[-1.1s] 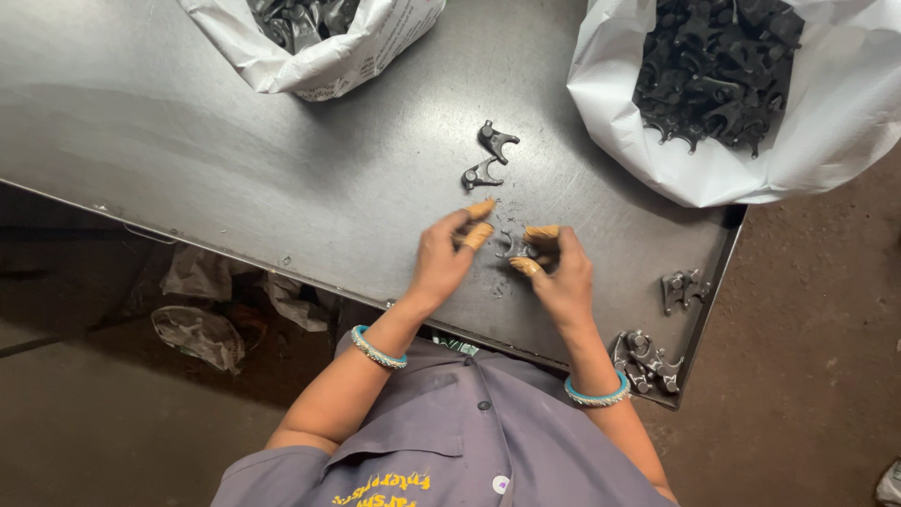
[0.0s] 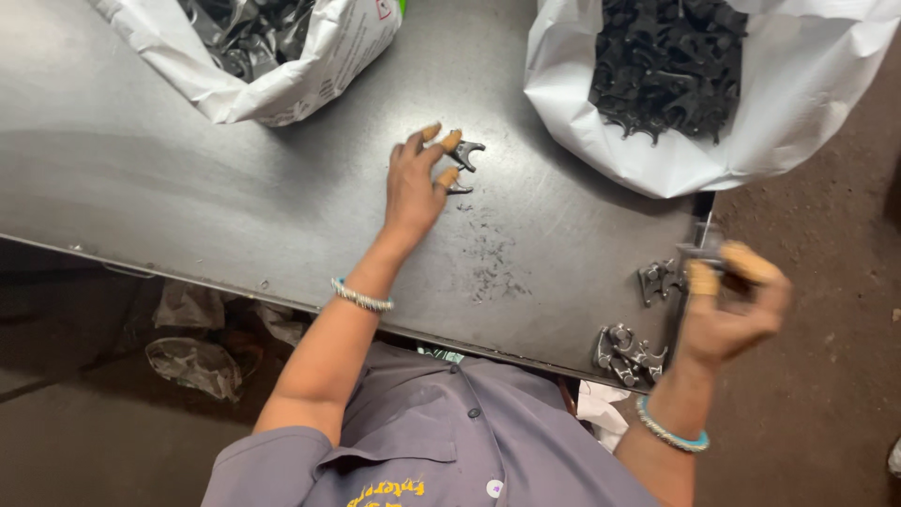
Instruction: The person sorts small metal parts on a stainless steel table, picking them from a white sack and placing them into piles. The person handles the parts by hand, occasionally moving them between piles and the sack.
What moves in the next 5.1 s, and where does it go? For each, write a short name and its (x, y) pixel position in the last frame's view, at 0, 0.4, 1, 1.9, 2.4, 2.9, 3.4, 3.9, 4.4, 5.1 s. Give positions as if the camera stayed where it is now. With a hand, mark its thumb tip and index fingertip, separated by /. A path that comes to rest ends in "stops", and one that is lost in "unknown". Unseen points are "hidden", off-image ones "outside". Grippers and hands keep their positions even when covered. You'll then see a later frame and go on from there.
small metal fork-shaped part: (463, 152) (489, 182) (523, 211) (483, 225) (510, 210) (518, 207) (518, 214) (530, 225) hidden hidden
small metal fork-shaped part: (455, 186) (452, 189) (449, 193) hidden hidden hidden hidden (475, 224) (476, 247) (469, 243)
left hand: (455, 178)/(456, 144) (479, 183)/(493, 153) (454, 206)/(448, 169) (439, 216)/(451, 200) (473, 214)/(480, 201) (487, 213)/(489, 207) (492, 220)/(491, 211) (499, 226)/(504, 209) (507, 252)/(511, 223) (503, 248)/(503, 222)
right hand: (694, 264)/(727, 262) (714, 251)/(757, 240) (511, 221)/(528, 194) (512, 210)/(529, 170) (531, 206)/(535, 175) (542, 205)/(540, 178) (544, 217)/(544, 183) (544, 231)/(536, 202) (644, 295)/(640, 285) (660, 458)/(676, 474)

